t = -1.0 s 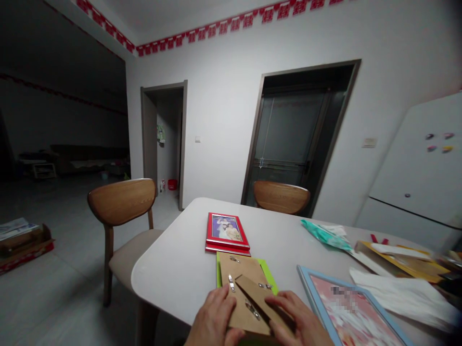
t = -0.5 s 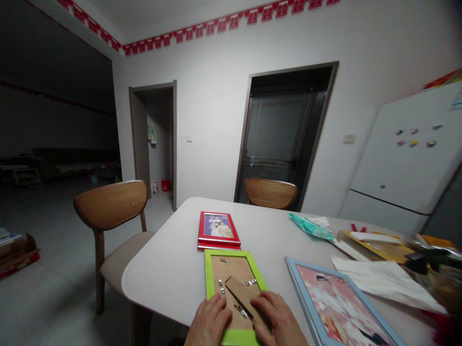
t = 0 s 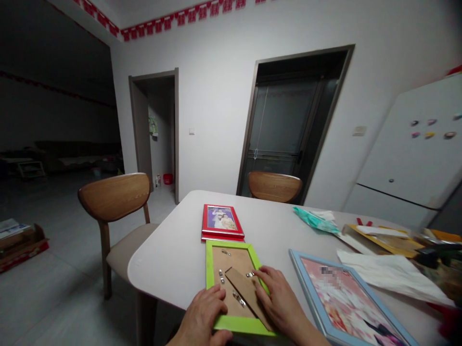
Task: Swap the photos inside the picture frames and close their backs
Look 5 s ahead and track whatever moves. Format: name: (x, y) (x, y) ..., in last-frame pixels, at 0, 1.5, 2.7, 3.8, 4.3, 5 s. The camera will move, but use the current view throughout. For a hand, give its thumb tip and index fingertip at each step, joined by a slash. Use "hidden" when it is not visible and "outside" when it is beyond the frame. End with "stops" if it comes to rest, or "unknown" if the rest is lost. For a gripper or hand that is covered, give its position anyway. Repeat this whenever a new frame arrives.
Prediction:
green picture frame: (237, 283) (237, 281) (237, 279) (234, 286) (231, 287) (284, 266)
brown backing board of green frame: (237, 280) (236, 278) (236, 277) (235, 286) (233, 287) (271, 258)
left hand: (229, 339)/(229, 316) (227, 335)/(229, 315) (227, 334)/(228, 315) (223, 343)/(225, 322) (227, 341)/(229, 317) (287, 305)/(275, 287)
right hand: (257, 284)/(251, 276) (243, 305)/(232, 298) (245, 314)/(234, 315) (228, 254)/(227, 257) (227, 246)/(230, 250) (273, 277)/(258, 270)

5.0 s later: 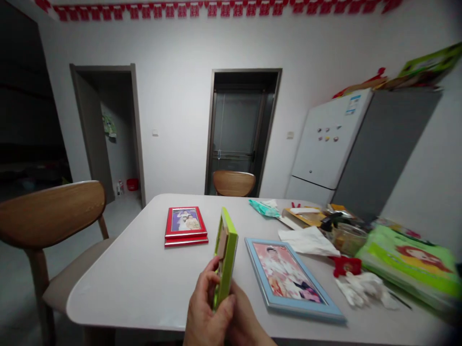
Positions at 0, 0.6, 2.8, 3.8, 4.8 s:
green picture frame: (226, 258) (291, 272) (261, 258) stops
larger red picture frame: (186, 221) (186, 221) (201, 286) (198, 289) (199, 289)
brown backing board of larger red frame: hidden hidden (195, 282) (187, 286) (188, 288)
left hand: (230, 292)/(222, 279) (278, 312)/(266, 274) (172, 299)/(170, 267) stops
right hand: (224, 269)/(214, 266) (310, 268)/(303, 259) unknown

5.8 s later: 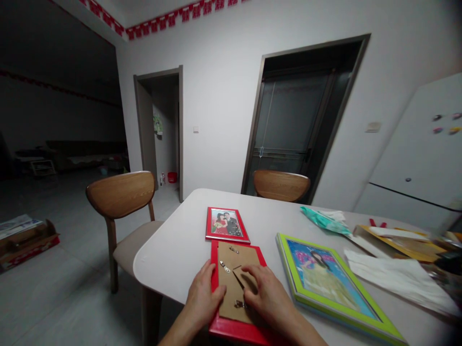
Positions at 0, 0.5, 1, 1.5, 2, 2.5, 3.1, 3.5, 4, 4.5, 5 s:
brown backing board of larger red frame: (238, 281) (187, 262) (186, 274) (178, 269) stops
purple wedding photo with cream backing sheet: hidden (243, 287) (245, 285) (237, 270) (205, 271) (212, 277) (218, 269) (224, 266) (254, 285) (245, 279) (239, 281)
left hand: (220, 286)/(218, 265) (175, 254)/(174, 259) (186, 273)/(185, 254) (261, 307)/(267, 277) (188, 285)/(188, 264) (192, 295)/(193, 272) (214, 309)/(221, 267) (216, 265)/(215, 251) (224, 302)/(223, 275) (233, 318)/(235, 297) (179, 311)/(183, 272)
right hand: (251, 290)/(240, 269) (260, 273)/(255, 260) (268, 273)/(266, 252) (260, 261)/(261, 244) (267, 280)/(262, 264) (254, 279)/(249, 263) (227, 259)/(221, 250) (244, 262)/(239, 256) (266, 266)/(254, 254) (256, 260)/(252, 257) (233, 267)/(232, 256)

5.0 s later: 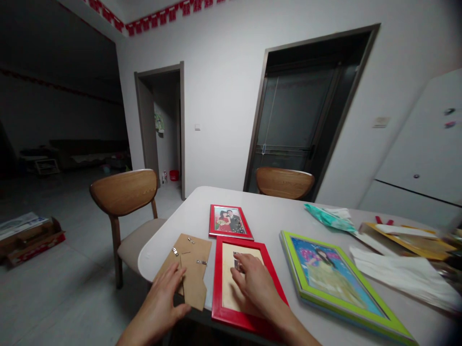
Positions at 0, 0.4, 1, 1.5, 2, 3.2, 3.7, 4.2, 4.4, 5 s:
larger red picture frame: (248, 284) (248, 284) (248, 284) (248, 284) (244, 281) (243, 282) (243, 279) (241, 286) (240, 286) (246, 267)
brown backing board of larger red frame: (186, 268) (186, 267) (195, 256) (247, 280) (247, 279) (242, 278) (239, 273) (237, 282) (237, 281) (259, 262)
left hand: (184, 308)/(188, 270) (172, 296)/(181, 275) (192, 281)/(192, 264) (243, 312)/(246, 296) (243, 335)/(238, 299) (241, 332)/(237, 307) (238, 331)/(237, 297) (234, 345)/(233, 315) (233, 345)/(232, 305) (254, 317)/(256, 299)
right hand: (238, 265)/(237, 254) (224, 275)/(223, 266) (213, 280)/(208, 265) (270, 309)/(263, 290) (264, 287)/(257, 275) (248, 311)/(237, 298) (228, 271)/(221, 272) (234, 247)/(235, 252) (234, 245)/(236, 249) (271, 260)/(261, 258)

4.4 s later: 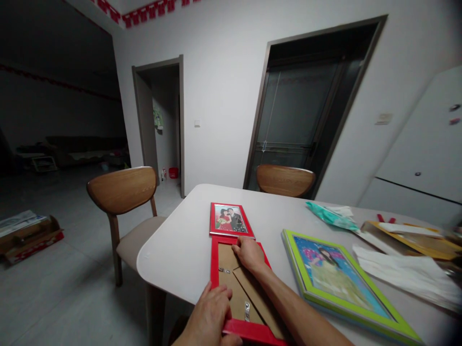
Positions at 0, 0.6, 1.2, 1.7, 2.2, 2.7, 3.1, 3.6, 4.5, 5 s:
larger red picture frame: (243, 287) (249, 268) (353, 267) (343, 272) (347, 276) stops
brown backing board of larger red frame: (240, 284) (248, 263) hidden hidden hidden hidden hidden hidden hidden hidden
purple wedding photo with cream backing sheet: hidden hidden (352, 263) (341, 269) (345, 274) stops
smaller red picture frame: (230, 219) (230, 219) (230, 219) (230, 219) (238, 259) (243, 258) (246, 269) (245, 275) (250, 280) (248, 278)
brown backing board of smaller red frame: hidden hidden hidden hidden hidden hidden (251, 263) (245, 273) (249, 278) (246, 275)
photo of couple in red dress and dark suit: (230, 218) (230, 218) (230, 218) (230, 218) (237, 256) (246, 252) hidden hidden hidden hidden
left hand: outside/(235, 307) (259, 322)/(260, 303) (325, 285)/(313, 259) (264, 256)/(256, 237) (258, 323)/(249, 280) (251, 292)/(256, 279) (228, 282)/(216, 255) (230, 316)/(226, 282) (239, 326)/(236, 300) (237, 326)/(234, 303)
right hand: (235, 244)/(237, 248) (275, 260)/(264, 258) (372, 257)/(364, 244) (353, 257)/(350, 246) (267, 264)/(263, 250) (280, 253)/(278, 233) (250, 281)/(245, 257) (258, 297)/(241, 275) (269, 271)/(263, 272) (247, 265)/(243, 259)

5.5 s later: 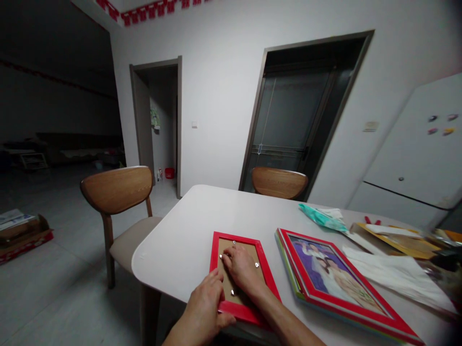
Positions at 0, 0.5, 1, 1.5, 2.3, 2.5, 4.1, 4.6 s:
smaller red picture frame: (242, 275) (244, 277) (243, 274) (249, 288) (243, 273) (247, 268) (244, 273) (244, 273)
brown backing board of smaller red frame: (240, 272) (241, 274) (244, 272) (235, 259) (187, 268) (183, 266) stops
photo of couple in red dress and dark suit: hidden hidden hidden hidden hidden (245, 260) (210, 262) (244, 258)
cream paper insert: hidden hidden hidden hidden (243, 270) (245, 259) (194, 287) (202, 261)
left hand: (231, 324)/(229, 297) (232, 328)/(230, 295) (231, 326)/(229, 296) (215, 261)/(214, 250) (192, 269)/(188, 246) (252, 300)/(243, 260) (199, 256)/(194, 248) (226, 263)/(223, 253)
right hand: (227, 253)/(227, 255) (239, 248)/(235, 243) (247, 283)/(242, 269) (241, 264)/(237, 248) (268, 264)/(267, 246) (266, 257)/(267, 239) (233, 274)/(223, 261) (245, 256)/(231, 255)

